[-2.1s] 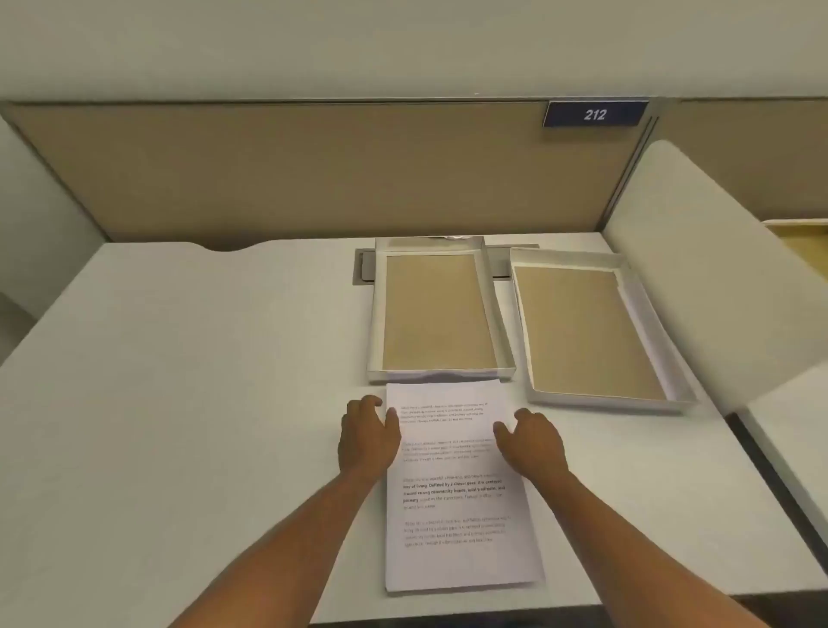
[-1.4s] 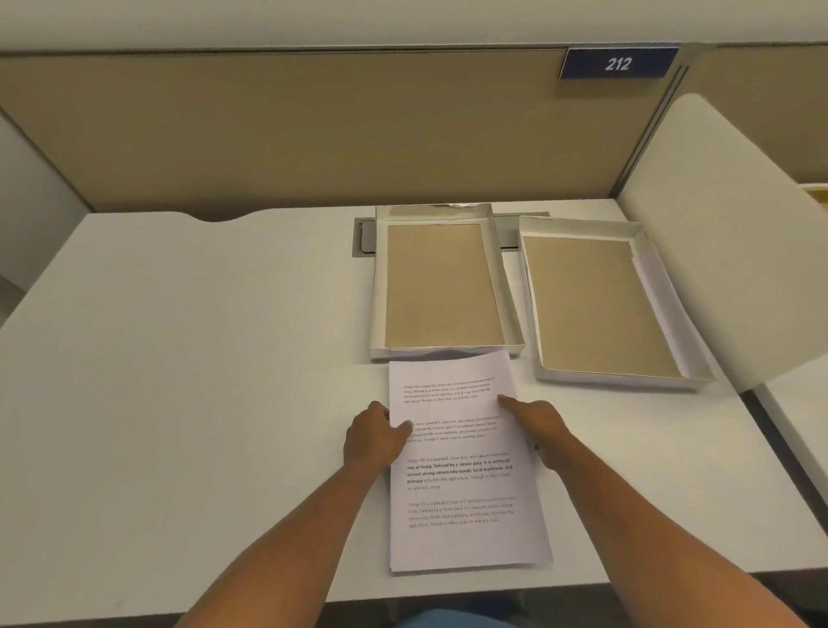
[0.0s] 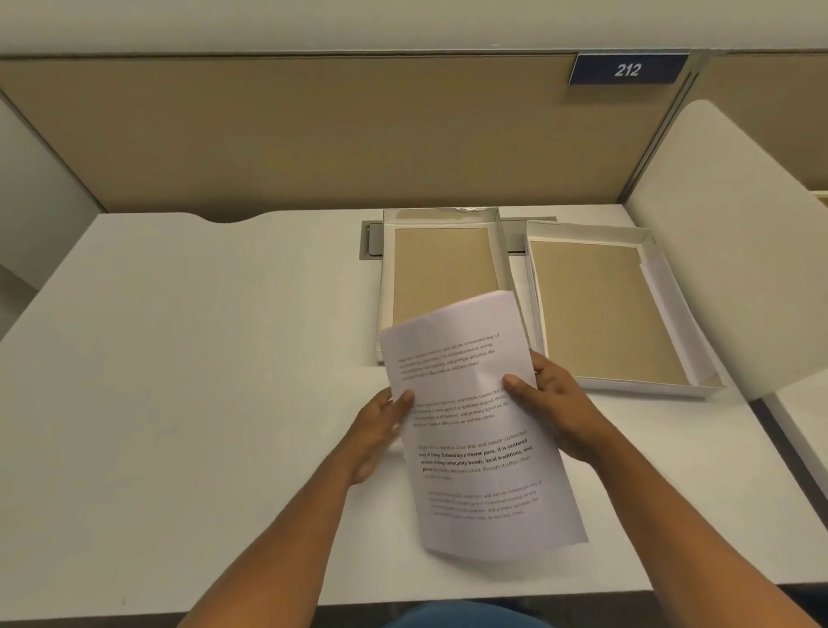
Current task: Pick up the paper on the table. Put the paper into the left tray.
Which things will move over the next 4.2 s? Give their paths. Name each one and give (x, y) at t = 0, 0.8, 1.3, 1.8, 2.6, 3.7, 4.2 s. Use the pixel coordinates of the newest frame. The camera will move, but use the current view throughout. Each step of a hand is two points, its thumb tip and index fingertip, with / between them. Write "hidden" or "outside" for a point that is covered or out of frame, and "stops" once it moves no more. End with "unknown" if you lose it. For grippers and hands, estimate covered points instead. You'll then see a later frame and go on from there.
stack of printed white paper: (474, 422) (490, 382) (487, 374) (491, 365) (465, 278) (448, 284) (446, 282)
left hand: (416, 390)/(420, 387) (438, 382)/(433, 368) (432, 396)/(424, 377) (430, 404)/(430, 385) (426, 295)/(424, 295) (414, 300)/(400, 300) (428, 348)/(392, 313)
right hand: (504, 381)/(494, 361) (535, 378)/(545, 361) (531, 399)/(532, 380) (527, 402)/(534, 380) (503, 286)/(503, 297) (481, 287)/(496, 293) (486, 345)/(497, 292)

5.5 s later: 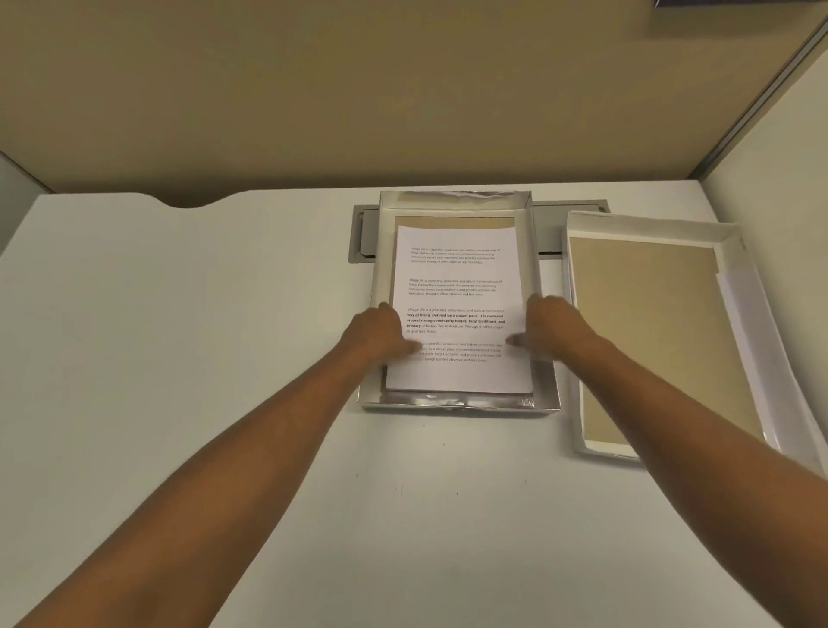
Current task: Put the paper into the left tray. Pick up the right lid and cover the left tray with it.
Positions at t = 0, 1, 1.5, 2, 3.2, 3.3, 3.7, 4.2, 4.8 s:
white box lid with floral patches: (675, 337) (675, 337) (675, 337) (675, 337) (698, 291) (679, 272) (594, 152) (491, 238) (468, 276)
left hand: (419, 338)/(388, 317) (401, 252)/(403, 233) (402, 252)/(402, 228) (416, 243)/(403, 217) (487, 340)/(489, 310) (492, 340)/(495, 311) (455, 275)/(458, 281) (364, 305)/(372, 314) (376, 311)/(358, 317)
right hand: (506, 331)/(534, 308) (511, 239)/(513, 238) (511, 240)/(516, 232) (548, 246)/(558, 236) (771, 271)/(749, 284) (798, 256)/(776, 266) outside (654, 247)/(615, 290) (547, 311)/(576, 354)

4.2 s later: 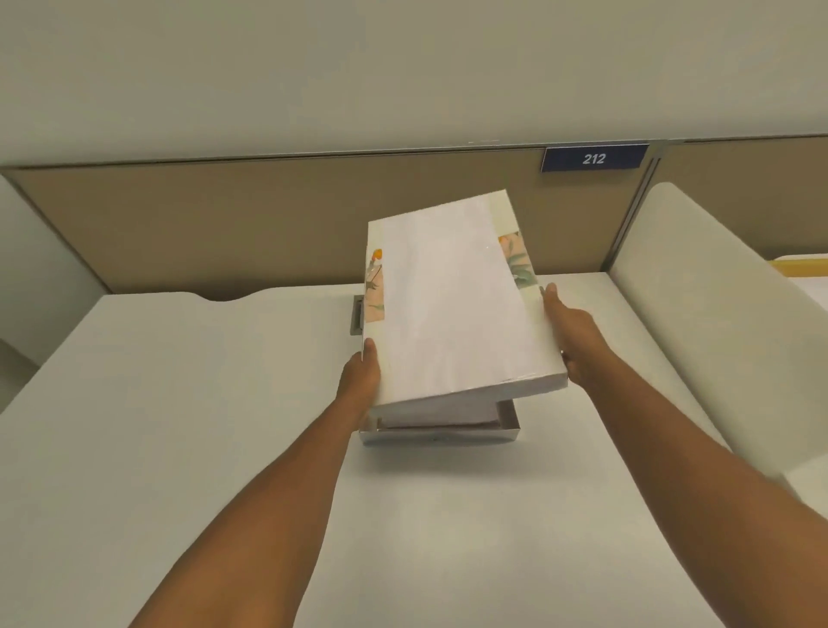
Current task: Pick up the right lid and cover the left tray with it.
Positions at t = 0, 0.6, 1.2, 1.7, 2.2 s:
white box lid with floral patches: (453, 300) (442, 334) (436, 350) (439, 354) (440, 360)
left hand: (368, 342)/(371, 357) (374, 357)/(359, 368) (368, 372)/(354, 387) (389, 400)/(363, 403) (405, 414)/(369, 393)
right hand: (541, 288)/(529, 320) (497, 349)/(523, 381) (487, 357)/(495, 382) (508, 359)/(511, 394) (513, 380)/(518, 405)

